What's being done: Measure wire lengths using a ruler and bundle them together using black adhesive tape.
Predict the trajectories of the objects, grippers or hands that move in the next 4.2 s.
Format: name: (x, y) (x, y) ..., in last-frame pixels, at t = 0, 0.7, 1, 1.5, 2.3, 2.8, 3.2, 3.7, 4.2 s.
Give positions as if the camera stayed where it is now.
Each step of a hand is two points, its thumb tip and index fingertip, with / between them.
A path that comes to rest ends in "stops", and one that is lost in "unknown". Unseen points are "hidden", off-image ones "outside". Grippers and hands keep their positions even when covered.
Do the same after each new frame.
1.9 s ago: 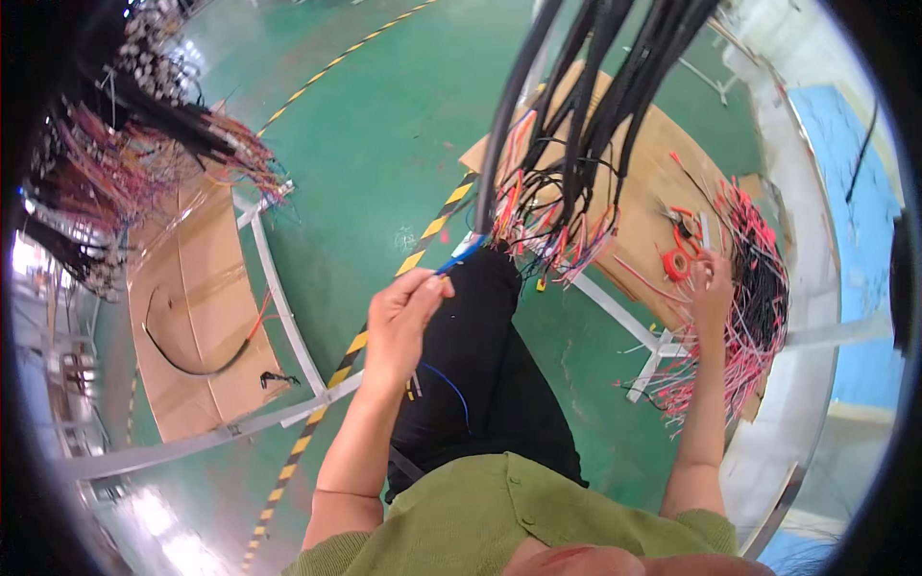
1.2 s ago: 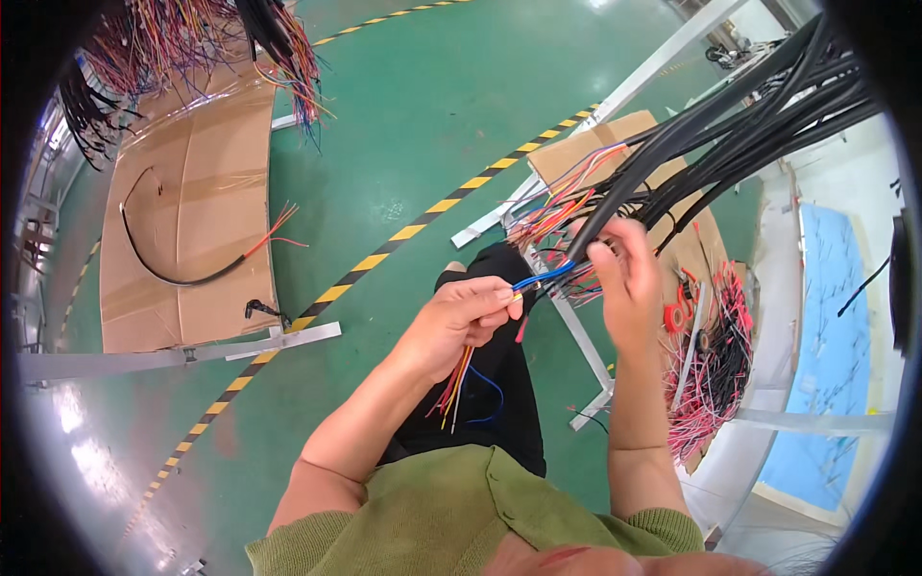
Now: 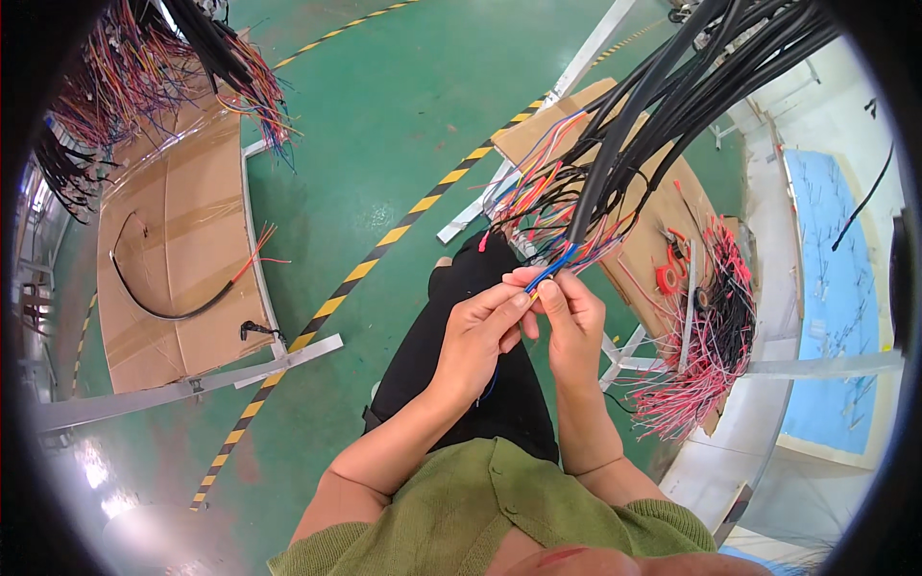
black sleeved cable with colored wire ends: (575, 240) (571, 240) (576, 245) (583, 255) (587, 252) (587, 252) (583, 256) (565, 261) (563, 278)
left hand: (521, 293)/(539, 303) (517, 292)/(537, 299) (519, 294)/(537, 312) (528, 302)/(547, 314) (531, 302)/(548, 304) (531, 301)/(544, 306) (530, 299)/(544, 308) (516, 306)/(527, 318) (514, 319)/(521, 338)
right hand: (549, 279)/(522, 275) (552, 272)/(533, 256) (572, 262)/(546, 250) (574, 270)/(557, 264) (567, 271)/(559, 268) (567, 271)/(559, 269) (564, 271)/(553, 268) (569, 269)/(538, 267) (553, 305)/(523, 288)

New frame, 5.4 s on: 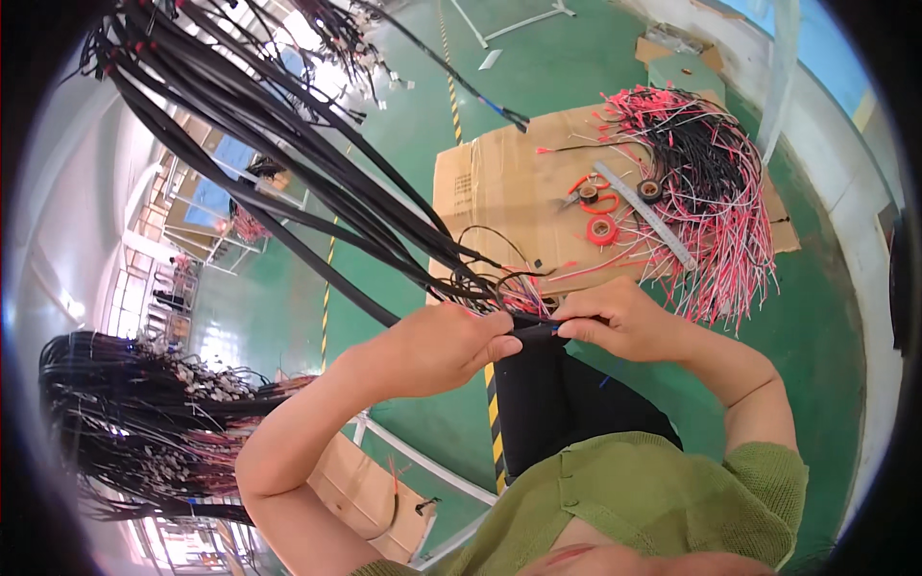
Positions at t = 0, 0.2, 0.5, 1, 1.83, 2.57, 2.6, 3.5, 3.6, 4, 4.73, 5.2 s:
black sleeved cable with colored wire ends: (530, 333) (525, 319) (516, 309) (489, 322) (512, 273) (512, 294) (511, 296) (552, 309) (550, 311) (542, 322) (536, 314) (547, 321)
left hand: (515, 347)/(484, 340) (512, 331)/(490, 345) (493, 325)/(474, 313) (467, 338)/(451, 325) (491, 287)/(472, 281) (495, 299)/(488, 283) (503, 291)/(497, 274) (545, 302)/(534, 321) (542, 303)/(530, 321) (529, 316)/(518, 329) (537, 326)/(542, 313) (526, 331)/(529, 315)
right hand: (563, 329)/(557, 320) (558, 325)/(554, 309) (551, 310)/(549, 311) (547, 317)/(535, 316) (543, 287)/(551, 272) (563, 297)/(561, 299) (563, 299)/(561, 300) (577, 317)/(574, 307) (576, 317)/(573, 309) (570, 328)/(573, 324) (566, 315)/(575, 327) (566, 325)/(571, 338)

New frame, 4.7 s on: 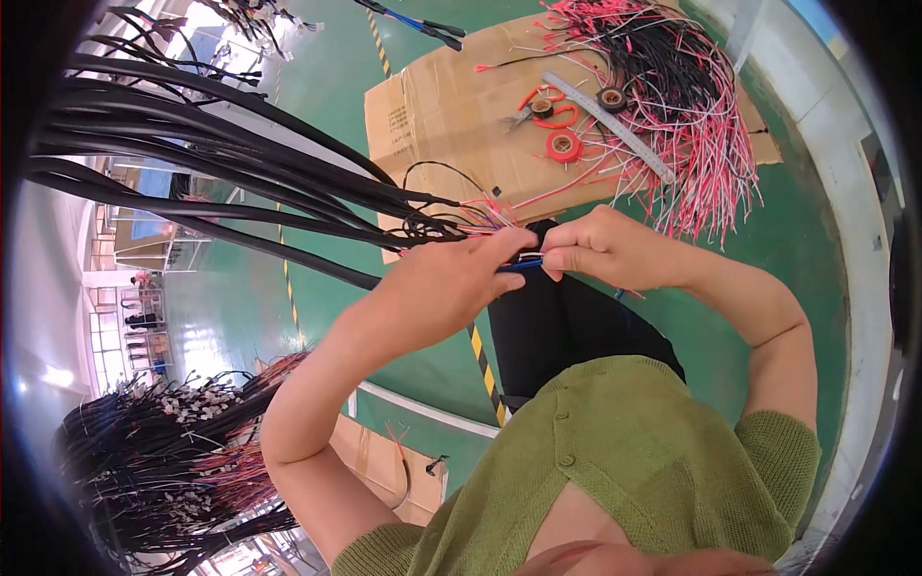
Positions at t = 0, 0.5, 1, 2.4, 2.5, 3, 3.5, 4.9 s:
black sleeved cable with colored wire ends: (513, 266) (526, 272) (519, 281) (512, 260) (512, 260) (495, 251) (500, 264) (469, 226)
left hand: (516, 282)/(519, 263) (504, 285)/(503, 267) (507, 286)/(491, 279) (504, 274)/(489, 263) (501, 278)/(490, 263) (465, 274)/(441, 259) (497, 282)/(486, 234) (538, 346)/(547, 349)
right hand: (550, 264)/(560, 274) (551, 275)/(557, 287) (551, 285)/(543, 292) (518, 277)/(515, 257) (518, 271)/(518, 255) (547, 242)/(539, 252) (546, 258)/(521, 242) (486, 228)/(481, 241)

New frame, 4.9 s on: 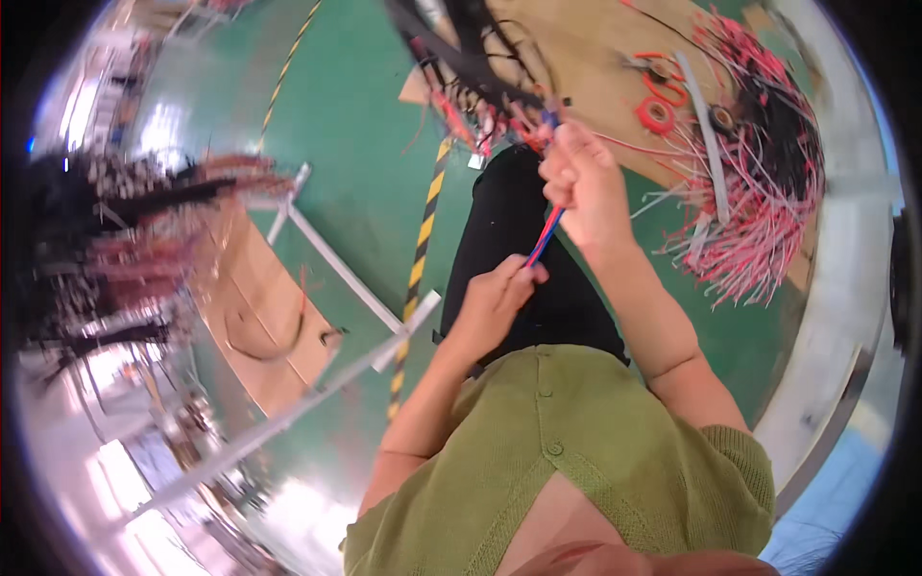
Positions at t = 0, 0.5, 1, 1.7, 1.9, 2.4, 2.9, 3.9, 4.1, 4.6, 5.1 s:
black sleeved cable with colored wire ends: (545, 109) (510, 129) (479, 148) (467, 175) (458, 176) (431, 158) (451, 134) (466, 144) (467, 145) (481, 155) (492, 175)
steel ruler: (707, 137) (707, 137) (707, 137) (707, 137) (707, 137) (707, 137) (717, 119) (521, 242) (523, 243) (525, 250) (524, 253)
left hand: (526, 276)/(531, 284) (384, 323)/(386, 314) (489, 260)/(490, 265) (457, 252)/(445, 234) (469, 232)/(452, 213) (437, 214)/(459, 205) (465, 192)/(484, 167) (478, 182)/(494, 157) (479, 182)/(494, 157) (478, 180)/(496, 158) (484, 171)/(503, 150)
right hand: (567, 123)/(549, 131) (527, 147)/(511, 152) (492, 179)/(475, 179) (475, 212)/(484, 208) (469, 218)/(480, 214) (744, 130)/(744, 128) (731, 134)/(735, 126) (546, 296)/(544, 265) (545, 295)/(542, 267) (543, 294)/(542, 273) (538, 292)/(532, 294)

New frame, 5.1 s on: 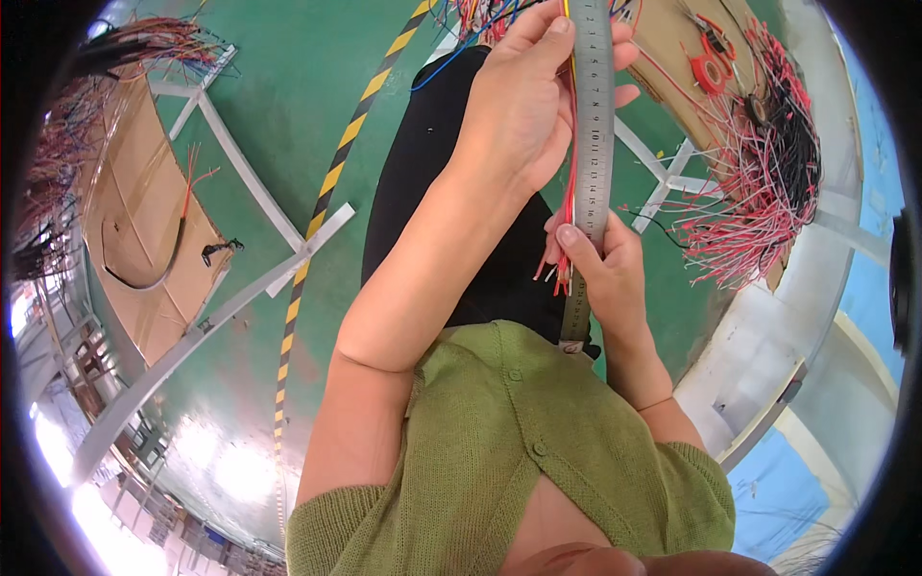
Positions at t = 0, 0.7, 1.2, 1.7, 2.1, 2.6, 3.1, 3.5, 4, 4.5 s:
black sleeved cable with colored wire ends: (568, 29) (543, 6) outside outside outside outside outside outside outside outside
steel ruler: (594, 151) (586, 163) (586, 164) (585, 165) (578, 161) (573, 164) stops
left hand: (567, 15)/(591, 7) (540, 7)/outside (532, 7)/outside (538, 10)/outside (536, 9)/outside (527, 8)/outside stops
right hand: (577, 216)/(550, 219) (565, 221)/(543, 232) (566, 221)/(544, 236) (547, 235)/(546, 234) (537, 229)/(541, 225) (561, 221)/(533, 230) (566, 213)/(527, 223) (553, 220)/(541, 235) (554, 218)/(536, 231) (559, 213)/(534, 225)

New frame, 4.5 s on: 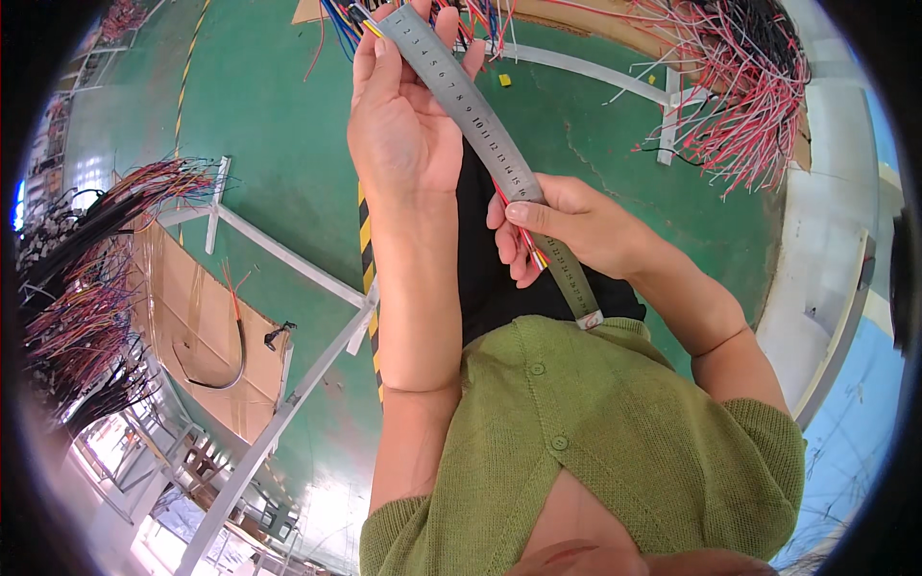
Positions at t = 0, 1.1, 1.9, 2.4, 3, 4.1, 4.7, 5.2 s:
black sleeved cable with colored wire ends: (364, 20) (379, 17) (360, 13) (316, 19) (310, 47) (338, 45) (345, 29) (322, 37)
steel ruler: (497, 150) (496, 143) (496, 136) outside outside stops
black tape roll: hidden outside outside outside outside (301, 141) (265, 179) (277, 193)
left hand: (380, 44)/(394, 18) (394, 49)/(426, 26) (373, 53)/(402, 40) (319, 87)/(343, 92) (313, 122)/(345, 123) (345, 147)/(378, 151) (357, 146)/(394, 155) (355, 147)/(394, 161)
right hand: (509, 205)/(497, 223) (514, 211)/(506, 222) (525, 196)/(502, 184) (675, 4)/outside outside (392, 125)/(391, 112) (378, 139)/(374, 95) (430, 144)/(378, 89)

